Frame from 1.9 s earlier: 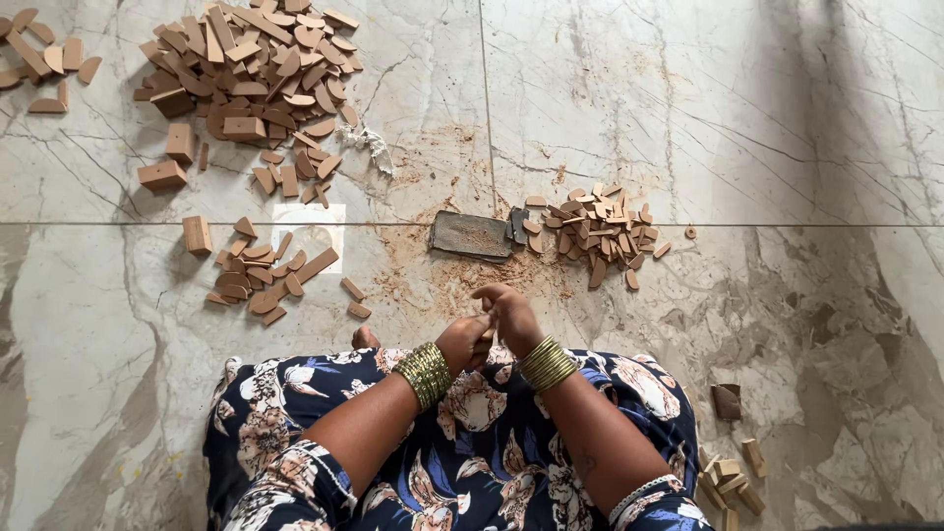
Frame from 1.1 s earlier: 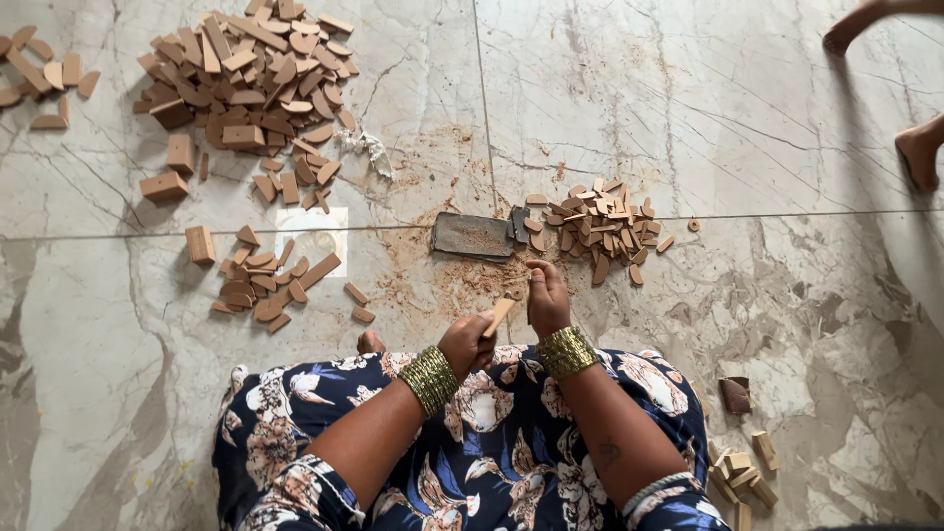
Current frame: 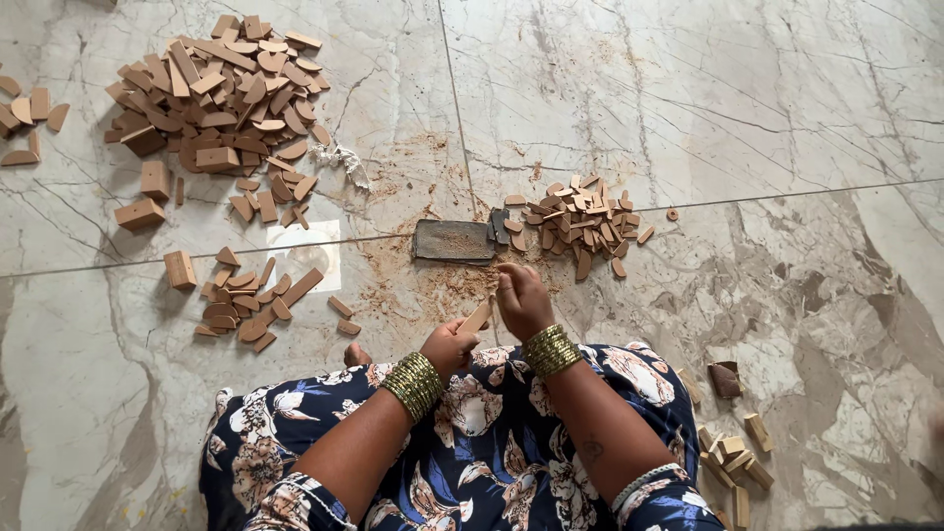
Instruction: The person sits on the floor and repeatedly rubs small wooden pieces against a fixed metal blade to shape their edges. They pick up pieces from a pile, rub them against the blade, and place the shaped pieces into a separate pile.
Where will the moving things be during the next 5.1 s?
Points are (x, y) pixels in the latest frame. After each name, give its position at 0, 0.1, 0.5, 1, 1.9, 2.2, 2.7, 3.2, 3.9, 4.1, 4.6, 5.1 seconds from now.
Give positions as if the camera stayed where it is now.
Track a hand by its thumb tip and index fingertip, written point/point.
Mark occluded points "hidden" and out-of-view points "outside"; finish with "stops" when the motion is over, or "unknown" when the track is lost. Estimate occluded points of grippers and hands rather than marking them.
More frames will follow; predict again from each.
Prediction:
short flat wooden slat: (475, 319) (473, 327) (479, 321) (475, 320) (464, 317) (468, 322) (473, 326) (459, 318) (454, 343) (453, 340) (451, 329) (461, 331)
left hand: (476, 338)/(482, 329) (478, 343)/(481, 337) (475, 336)/(480, 337) (471, 328)/(476, 329) (464, 333)/(456, 342) (458, 328)/(457, 330) (468, 333)/(462, 330) (443, 312)/(451, 304) (444, 325)/(456, 328) (436, 328)/(449, 327) (434, 309)/(460, 321) (460, 362)/(472, 361)
right hand: (500, 277)/(500, 269) (480, 290)/(480, 281) (505, 273)/(501, 272) (498, 274)/(493, 288) (466, 304)/(460, 303) (490, 282)/(487, 277) (490, 277)/(486, 273) (465, 301)/(463, 303) (469, 297)/(460, 295) (444, 333)/(444, 323) (456, 311)/(457, 319) (454, 312)/(455, 301)

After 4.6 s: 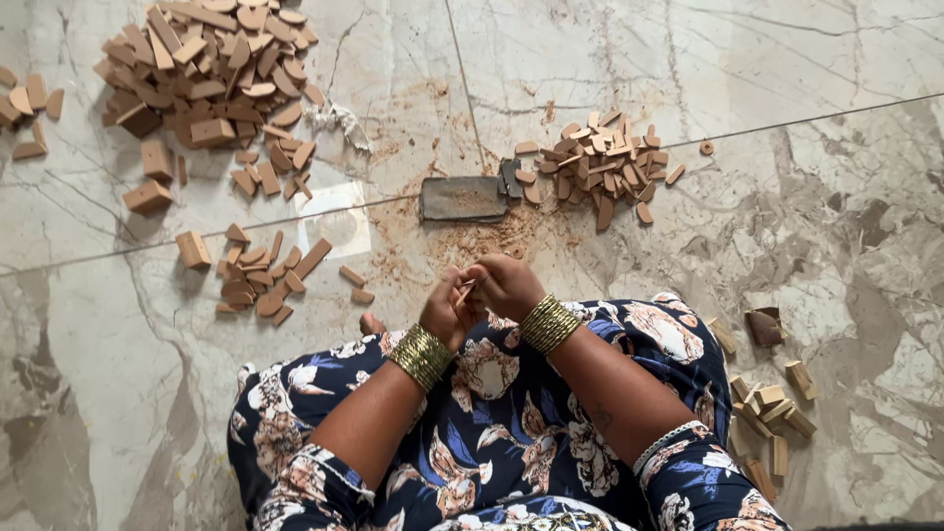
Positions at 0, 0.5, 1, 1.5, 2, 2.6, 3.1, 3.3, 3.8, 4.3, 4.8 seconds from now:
short flat wooden slat: (466, 291) (480, 290) (458, 288) (529, 257) (557, 211) stops
long flat wooden slat: (311, 260) (311, 260) (311, 260) (311, 260) (311, 260) (311, 260) (311, 260) (311, 260) (311, 260) (358, 190) (470, 235)
folded sandpaper piece: hidden hidden hidden hidden (560, 225) (543, 244) (512, 281) (532, 277) (524, 280) (512, 238) hidden
left hand: (452, 269)/(479, 278) (484, 319)/(496, 317) (453, 309)/(465, 308) (495, 261)/(511, 255) (493, 245)/(499, 229) (482, 262)/(483, 247) (337, 205)/(337, 198) (308, 264)/(289, 260) (299, 265)/(286, 268) (377, 209)/(375, 203) (465, 251)/(479, 259)
right hand: (474, 269)/(476, 277) (471, 271)/(472, 259) (456, 257)/(460, 252) (521, 249)/(523, 244) (565, 191)/(569, 178) (530, 236)/(526, 215) (506, 275)/(495, 258) (524, 270)/(514, 255) (517, 275)/(506, 258) (513, 221)/(511, 201) (495, 269)/(467, 236)

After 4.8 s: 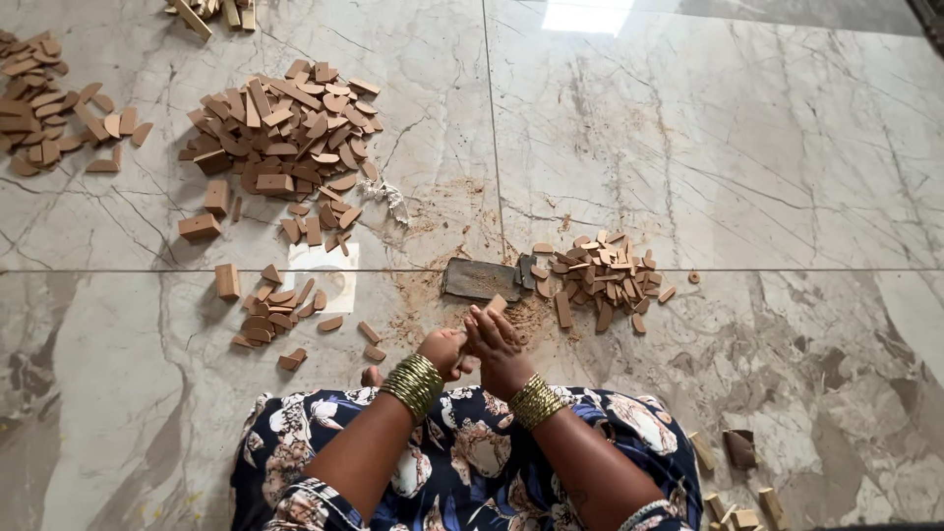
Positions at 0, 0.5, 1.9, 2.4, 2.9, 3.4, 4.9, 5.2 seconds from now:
long flat wooden slat: (485, 317) (478, 352) (481, 325) (488, 323) (485, 320) (473, 337) (473, 309) (473, 336)
folded sandpaper piece: hidden hidden (504, 348) hidden hidden hidden (522, 341) (516, 345)
left hand: (466, 331)/(476, 340) (454, 314)/(481, 354) (473, 340)/(479, 341) (467, 321)/(479, 346) (451, 314)/(469, 345) (459, 331)/(469, 348) (478, 348)/(480, 331) (481, 364)/(482, 347)
right hand: (490, 353)/(471, 316) (499, 335)/(482, 310) (515, 323)/(492, 287) (481, 354)/(464, 327) (479, 346)/(455, 330) (501, 335)/(485, 306) (534, 326)/(525, 282) (507, 343)/(483, 312)

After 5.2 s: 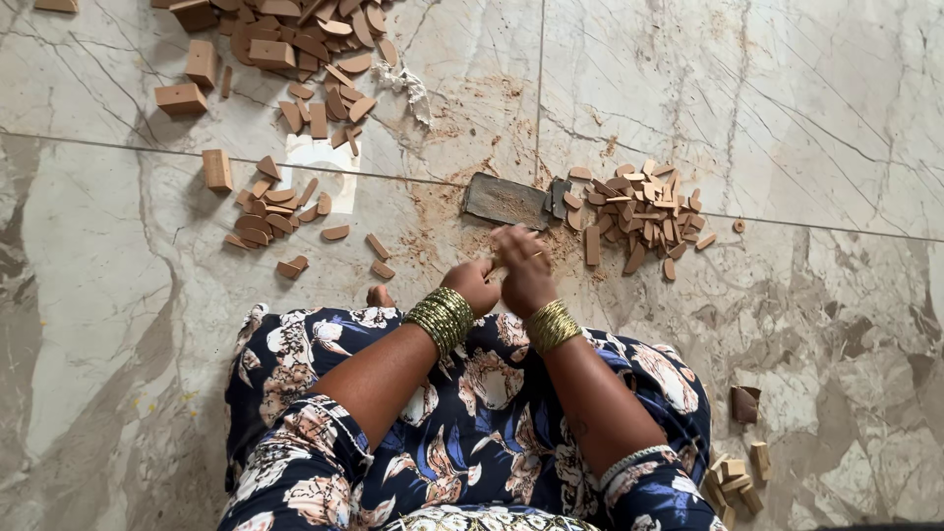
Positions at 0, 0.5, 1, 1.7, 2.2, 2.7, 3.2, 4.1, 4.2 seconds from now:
long flat wooden slat: (494, 264) (499, 270) (499, 267) (515, 235) (481, 270) (467, 261) (452, 244) (618, 225) (618, 225)
left hand: (491, 289)/(492, 270) (485, 292)/(493, 274) (482, 290)/(489, 267) (489, 305)/(490, 277) (474, 228)/(482, 237) (443, 221)/(440, 243) (446, 210)/(455, 212) (600, 260)/(602, 245) (605, 267)/(608, 253)
right hand: (519, 270)/(497, 234) (530, 266)/(514, 224) (539, 260)/(523, 217) (501, 253)/(500, 238) (476, 283)/(482, 278) (470, 275)/(481, 245) (490, 265)/(493, 270) (432, 269)/(413, 250) (409, 273)/(384, 258)

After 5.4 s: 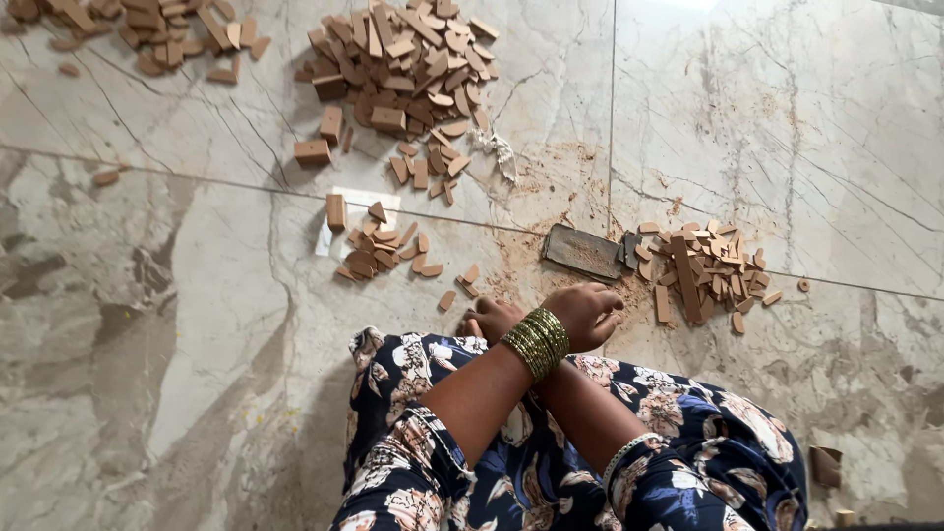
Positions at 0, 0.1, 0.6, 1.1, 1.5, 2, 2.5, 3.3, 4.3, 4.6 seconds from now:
folded sandpaper piece: hidden hidden (592, 344) (591, 303) (633, 339) (623, 343) (591, 307) (568, 287) hidden hidden
small rounded wooden piece: hidden hidden hidden hidden hidden (547, 295) (552, 276) (551, 297) (543, 301) (537, 290)
left hand: (616, 317)/(616, 308) (612, 313)/(612, 307) (582, 301)/(579, 299) (586, 280)/(590, 283) (567, 276)/(567, 269) (551, 287)/(556, 286) (550, 275)/(553, 281) (545, 293)/(552, 300) (550, 295)/(553, 298) (541, 291)/(545, 290)
right hand: (462, 319)/(460, 313) (465, 328)/(469, 318) (582, 340)/(585, 326) (593, 345)/(599, 318) (632, 335)/(645, 302) (625, 334)/(616, 316) (586, 317)/(589, 290) (585, 309)/(577, 261) (574, 307)/(556, 269) (557, 297)/(544, 274)

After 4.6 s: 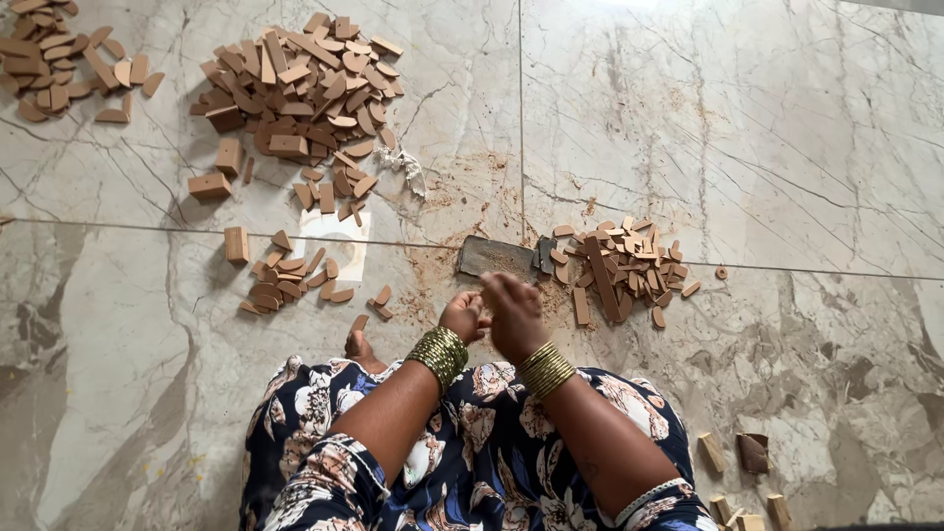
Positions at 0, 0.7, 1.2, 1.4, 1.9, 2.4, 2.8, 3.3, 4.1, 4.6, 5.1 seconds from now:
small rounded wooden piece: (479, 299) hidden hidden hidden hidden hidden (498, 322) (493, 315) (484, 306) (488, 306) (494, 313)
left hand: (483, 300)/(489, 298) (485, 300)/(487, 294) (484, 301)/(493, 294) (481, 312)/(490, 298) (477, 308)/(487, 301) (476, 308)/(485, 302) (490, 312)/(493, 321) (485, 304)/(492, 311) (476, 295)/(485, 300) (487, 310)/(493, 311) (492, 308)/(500, 321)
right hand: (495, 305)/(479, 283) (507, 313)/(484, 280) (505, 320)/(482, 280) (498, 333)/(475, 285) (498, 333)/(472, 287) (494, 337)/(471, 293) (502, 327)/(491, 278) (506, 334)/(480, 282) (507, 314)/(494, 269) (519, 333)/(500, 279) (508, 314)/(502, 268)

